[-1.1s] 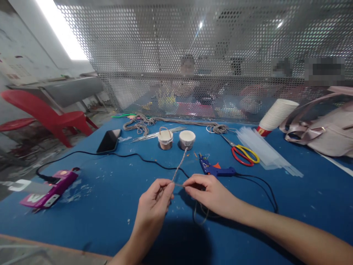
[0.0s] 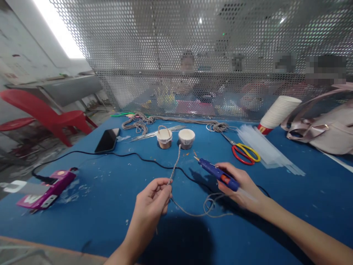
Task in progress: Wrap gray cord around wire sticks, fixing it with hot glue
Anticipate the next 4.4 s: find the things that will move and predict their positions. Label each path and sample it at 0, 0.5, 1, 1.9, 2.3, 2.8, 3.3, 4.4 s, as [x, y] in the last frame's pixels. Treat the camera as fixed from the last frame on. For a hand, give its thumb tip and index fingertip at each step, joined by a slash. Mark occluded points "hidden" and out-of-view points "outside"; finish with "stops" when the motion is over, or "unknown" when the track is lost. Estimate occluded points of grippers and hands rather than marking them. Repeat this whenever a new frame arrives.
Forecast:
cord-wrapped wire stick: [175, 166] [178, 168] [180, 168] [180, 169] [180, 169] [180, 169] [177, 182] [181, 199]
blue hot glue gun: [218, 174] [212, 201] [209, 205] [210, 209] [211, 203] [210, 207] [212, 168] [228, 177]
length of gray cord: [204, 211] [195, 214] [194, 214] [195, 214] [195, 214] [195, 214] [218, 212] [232, 221]
left hand: [173, 185]/[171, 184] [175, 185]/[169, 186] [177, 185]/[172, 188] [175, 186]/[172, 190] [174, 184]/[173, 191] [175, 185]/[175, 194] [168, 198]/[165, 207] [169, 226]/[163, 229]
right hand: [219, 183]/[215, 174] [210, 214]/[206, 205] [208, 214]/[206, 209] [209, 212]/[208, 210] [209, 212]/[208, 210] [208, 212]/[209, 209] [222, 173]/[214, 167] [183, 256]/[164, 227]

